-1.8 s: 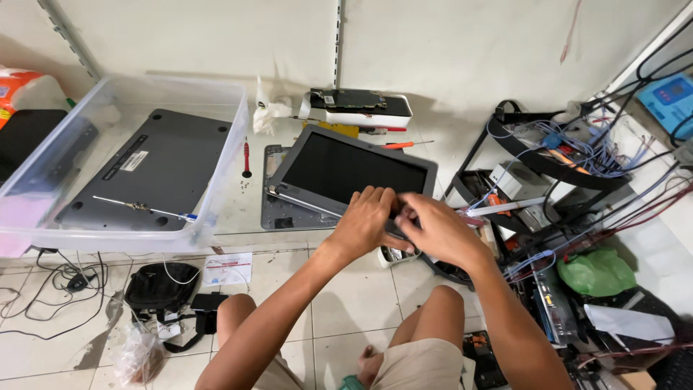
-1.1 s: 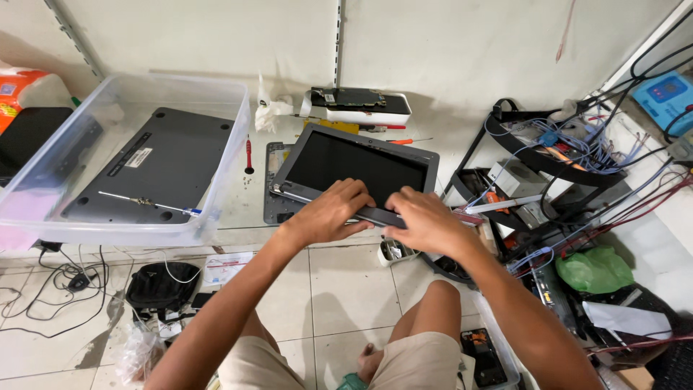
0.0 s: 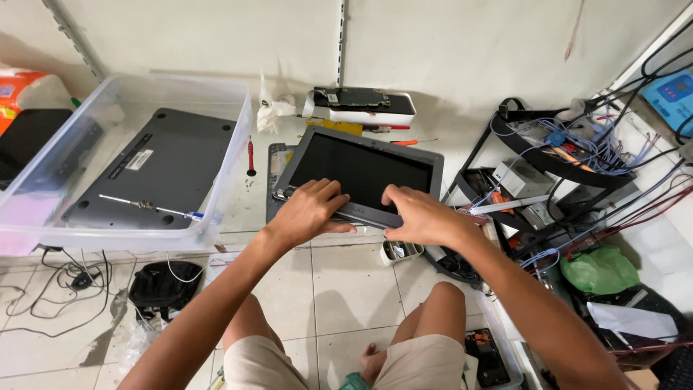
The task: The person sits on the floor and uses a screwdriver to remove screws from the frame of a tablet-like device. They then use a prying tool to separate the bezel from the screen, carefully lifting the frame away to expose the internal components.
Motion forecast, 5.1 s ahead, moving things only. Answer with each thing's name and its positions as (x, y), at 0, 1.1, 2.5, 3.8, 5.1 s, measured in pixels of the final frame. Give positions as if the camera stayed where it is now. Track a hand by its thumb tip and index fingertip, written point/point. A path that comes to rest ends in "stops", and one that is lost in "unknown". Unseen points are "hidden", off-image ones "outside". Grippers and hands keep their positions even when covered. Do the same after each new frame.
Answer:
left hand: (356, 229)/(343, 202) (324, 233)/(321, 189) (322, 232)/(306, 199) (300, 147)/(285, 140) (303, 156)/(282, 143)
right hand: (383, 233)/(387, 206) (361, 226)/(359, 199) (330, 222)/(335, 203) (338, 136)/(343, 120) (333, 134)/(340, 121)

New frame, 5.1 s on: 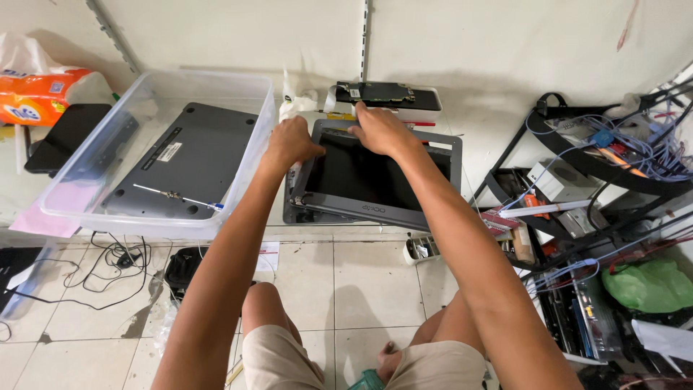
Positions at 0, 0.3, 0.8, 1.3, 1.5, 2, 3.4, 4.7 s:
left hand: (322, 153)/(303, 140) (318, 157)/(302, 145) (322, 157)/(300, 142) (320, 156)/(308, 138) (320, 155)/(304, 137) (312, 160)/(296, 151) (313, 162)/(309, 141) (312, 169)/(292, 163)
right hand: (352, 132)/(360, 118) (348, 136)/(358, 120) (331, 126)/(338, 106) (329, 123)/(339, 103) (331, 124)/(339, 103) (320, 142)/(305, 127) (316, 142)/(313, 136) (314, 202)/(320, 185)

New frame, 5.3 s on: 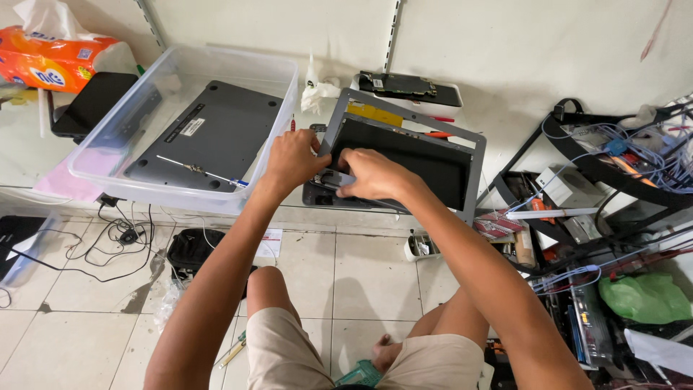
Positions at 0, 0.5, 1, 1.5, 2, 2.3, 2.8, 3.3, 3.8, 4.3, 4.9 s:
left hand: (331, 157)/(313, 154) (347, 151)/(332, 134) (367, 201)/(367, 182) (375, 205)/(370, 184) (405, 218)/(408, 196) (402, 217)/(408, 195) (405, 213)/(412, 191) (364, 205)/(380, 176) (318, 182)/(323, 176) (320, 181)/(318, 178) (317, 183)/(316, 166)
right hand: (337, 192)/(344, 171) (384, 207)/(393, 192) (422, 222)/(429, 203) (423, 220)/(432, 204) (437, 229)/(446, 210) (438, 230)/(447, 209) (442, 222)/(442, 201) (410, 218)/(417, 196) (384, 207)/(390, 190) stops

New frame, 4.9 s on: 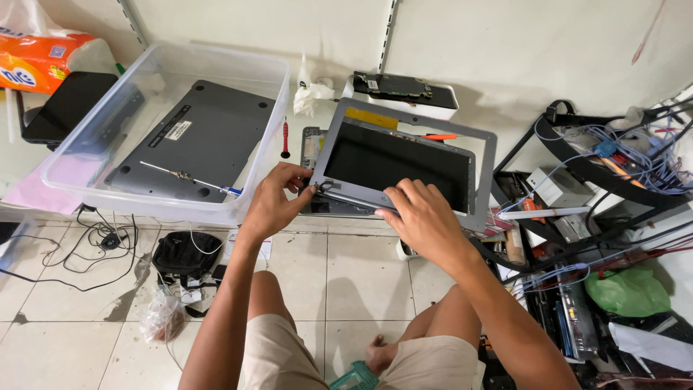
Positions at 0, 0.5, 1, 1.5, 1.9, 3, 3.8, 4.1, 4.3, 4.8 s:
gray screen bezel frame: (403, 163) (410, 159) (413, 153) (418, 152) (417, 146) (426, 155) (423, 69) (393, 45) (363, 33) (220, 88)
left hand: (311, 191)/(310, 174) (313, 191)/(312, 173) (311, 192)/(308, 173) (310, 192)/(307, 174) (313, 190)/(318, 181) (319, 190)/(326, 184) (313, 190)/(320, 175) (313, 193)/(318, 179) stops
right hand: (381, 213)/(388, 194) (382, 214)/(387, 195) (380, 216)/(387, 195) (381, 212)/(386, 191) (392, 198)/(395, 179) (421, 195)/(416, 177) (399, 152)/(402, 124) (373, 123)/(375, 98) (344, 102)/(347, 79) (231, 125)/(226, 113)

